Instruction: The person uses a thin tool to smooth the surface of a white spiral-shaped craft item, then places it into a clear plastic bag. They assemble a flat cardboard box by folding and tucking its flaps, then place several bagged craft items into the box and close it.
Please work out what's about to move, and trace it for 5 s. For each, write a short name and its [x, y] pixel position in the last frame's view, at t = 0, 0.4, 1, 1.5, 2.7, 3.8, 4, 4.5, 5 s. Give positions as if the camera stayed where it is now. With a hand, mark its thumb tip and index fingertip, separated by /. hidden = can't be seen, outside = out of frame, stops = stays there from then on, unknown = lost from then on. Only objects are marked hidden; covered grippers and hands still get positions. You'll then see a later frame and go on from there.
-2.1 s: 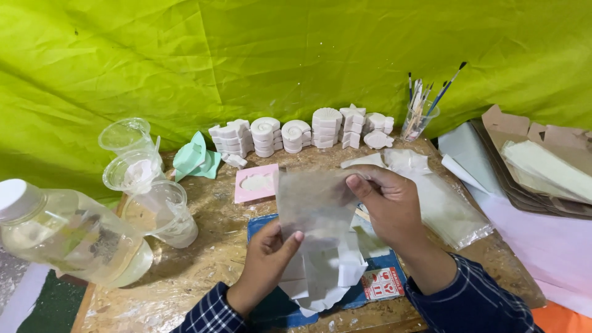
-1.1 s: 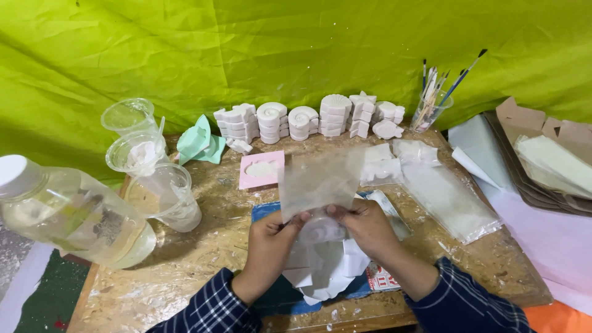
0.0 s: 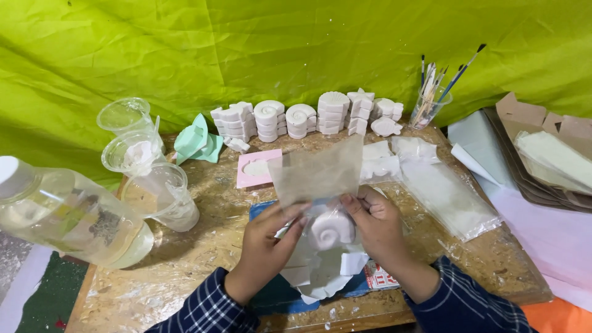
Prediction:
clear plastic bag: [319, 192] [300, 183] [329, 198] [321, 190] [318, 215] [319, 216] [318, 218] [322, 224] [322, 225]
white spiral plaster piece: [331, 228] [320, 224] [338, 221] [319, 236] [320, 227] [321, 230] [320, 231] [325, 239] [329, 236]
left hand: [307, 225]/[311, 206] [306, 225]/[299, 198] [317, 236]/[317, 212] [303, 228]/[302, 205] [289, 218]/[286, 210] [283, 212]/[281, 205] [285, 215]/[285, 207] [291, 219]/[292, 212] [290, 220]/[291, 214]
right hand: [345, 200]/[340, 200] [342, 208]/[354, 185] [385, 198]/[374, 179] [332, 228]/[328, 211] [346, 212]/[345, 199] [339, 228]/[338, 186] [333, 226]/[327, 194] [331, 227]/[321, 208] [351, 218]/[341, 209]

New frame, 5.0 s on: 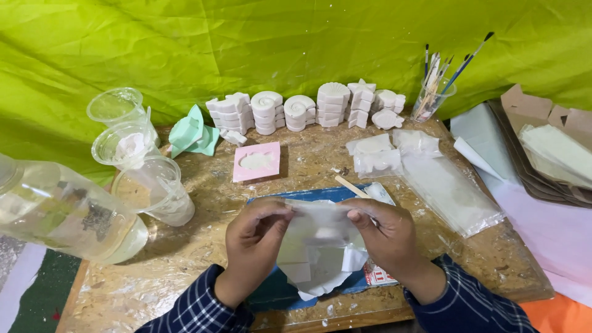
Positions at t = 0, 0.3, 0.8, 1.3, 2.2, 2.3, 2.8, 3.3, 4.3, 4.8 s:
clear plastic bag: [321, 222] [322, 222] [320, 216] [326, 211] [321, 214] [322, 220] [320, 221] [314, 213] [309, 220] [322, 226]
white spiral plaster piece: [328, 234] [324, 237] [321, 236] [331, 230] [326, 231] [331, 236] [325, 238] [320, 235] [313, 231] [323, 228]
left hand: [287, 217]/[289, 211] [283, 216]/[281, 212] [280, 206]/[274, 198] [296, 212]/[271, 184] [289, 209]/[290, 213] [289, 211]/[291, 210] [286, 209]/[289, 210] [279, 202]/[265, 195] [277, 206]/[265, 184] [301, 219]/[290, 187]
right hand: [351, 215]/[341, 206] [346, 226]/[334, 192] [333, 213]/[329, 186] [344, 194]/[343, 165] [359, 194]/[353, 211] [357, 197]/[345, 204] [354, 202]/[350, 193] [338, 218]/[343, 191] [331, 225]/[322, 210] [336, 207]/[342, 222]

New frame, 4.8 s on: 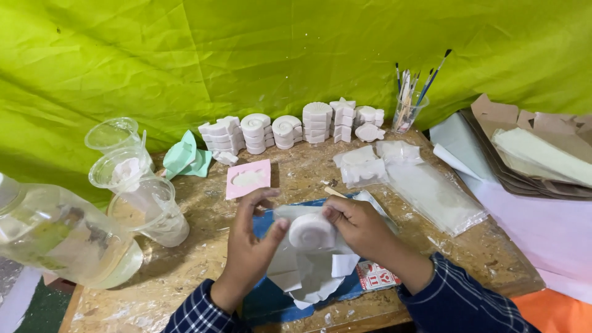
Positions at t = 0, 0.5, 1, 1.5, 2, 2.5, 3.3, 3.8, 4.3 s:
clear plastic bag: [310, 229] [307, 219] [421, 144] [405, 167] stops
white spiral plaster piece: [311, 232] [311, 223] [424, 145] [404, 169] stops
white folded paper tray: [312, 267] [312, 267] [312, 267] [319, 253] [314, 255] [308, 228] [306, 157] stops
wooden craft stick: [335, 192] [335, 192] [335, 192] [335, 192] [335, 192] [335, 192] [335, 192] [339, 200] [317, 174]
left hand: [289, 222]/[277, 194] [302, 224]/[284, 202] [286, 214]/[289, 208] [302, 231]/[298, 218] [286, 238]/[287, 219] [270, 215]/[264, 201] [272, 212]/[274, 204] stops
right hand: [323, 212]/[330, 227] [319, 220]/[328, 191] [433, 137]/[440, 133] [406, 161]/[427, 150] [325, 221]/[323, 187] [334, 208]/[329, 187] [346, 181]/[349, 175] [353, 216]/[354, 208] [306, 163]/[315, 152]

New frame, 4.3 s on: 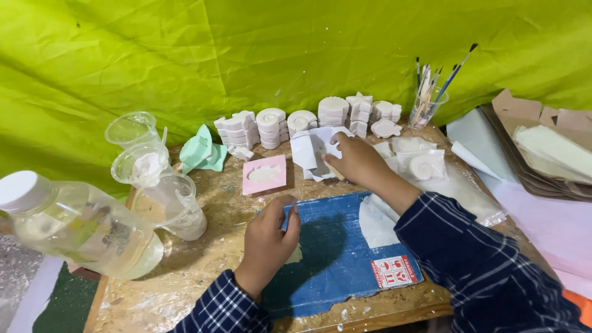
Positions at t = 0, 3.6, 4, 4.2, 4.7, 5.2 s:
flat brown cardboard box: [549, 127] outside outside [571, 162] [528, 188] [423, 206]
right hand: [324, 159]/[332, 147] [562, 160]/[570, 151] outside [532, 214]/[525, 203] [446, 289]/[430, 263] [522, 240]/[516, 224]

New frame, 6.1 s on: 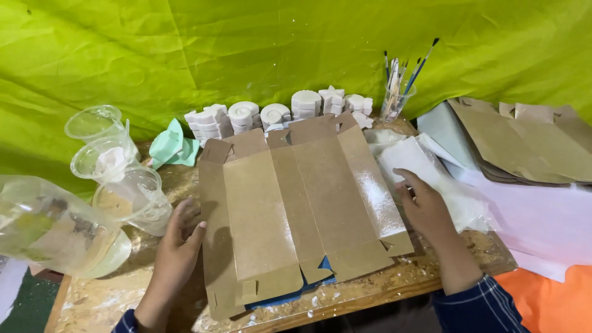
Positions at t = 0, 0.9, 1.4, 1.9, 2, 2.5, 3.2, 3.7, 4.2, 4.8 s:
flat brown cardboard box: [301, 208] [297, 206] [302, 216] [307, 213] [308, 213] [321, 201] [323, 198] [323, 197] [324, 199] [331, 200]
left hand: [204, 223]/[193, 198] [241, 321]/[237, 290] [245, 291]/[249, 284] [235, 298]/[224, 284] [234, 298]/[235, 286] [266, 288]/[266, 282] [279, 289]/[286, 276] [285, 302]/[293, 287] [292, 297]/[292, 286] [256, 294]/[252, 281]
right hand: [398, 187]/[393, 171] [386, 266]/[365, 258] [399, 270]/[373, 256] [284, 304]/[275, 303] [285, 302]/[278, 303] [321, 287]/[303, 286] [311, 283]/[296, 288] [313, 284]/[303, 286] [304, 287]/[298, 278] [324, 285]/[314, 296]

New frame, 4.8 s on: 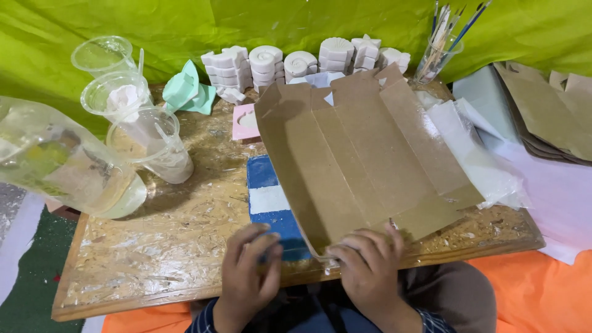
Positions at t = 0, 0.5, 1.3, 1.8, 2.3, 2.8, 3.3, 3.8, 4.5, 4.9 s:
flat brown cardboard box: [361, 159] [346, 229] [317, 226] [376, 166] [325, 144] [312, 150] [300, 158] [298, 158] [292, 157] [292, 158]
left hand: [276, 248]/[273, 235] [251, 203]/[225, 158] [233, 228]/[233, 245] [273, 219]/[149, 166] [247, 174]/[196, 130] [224, 171]/[248, 149] [385, 256]/[375, 209] [374, 207]/[376, 204] [362, 200]/[368, 202] [355, 198]/[374, 193]
right hand: [346, 246]/[334, 255] [443, 327]/[460, 313] [554, 254]/[555, 180] [458, 230]/[464, 184] unknown

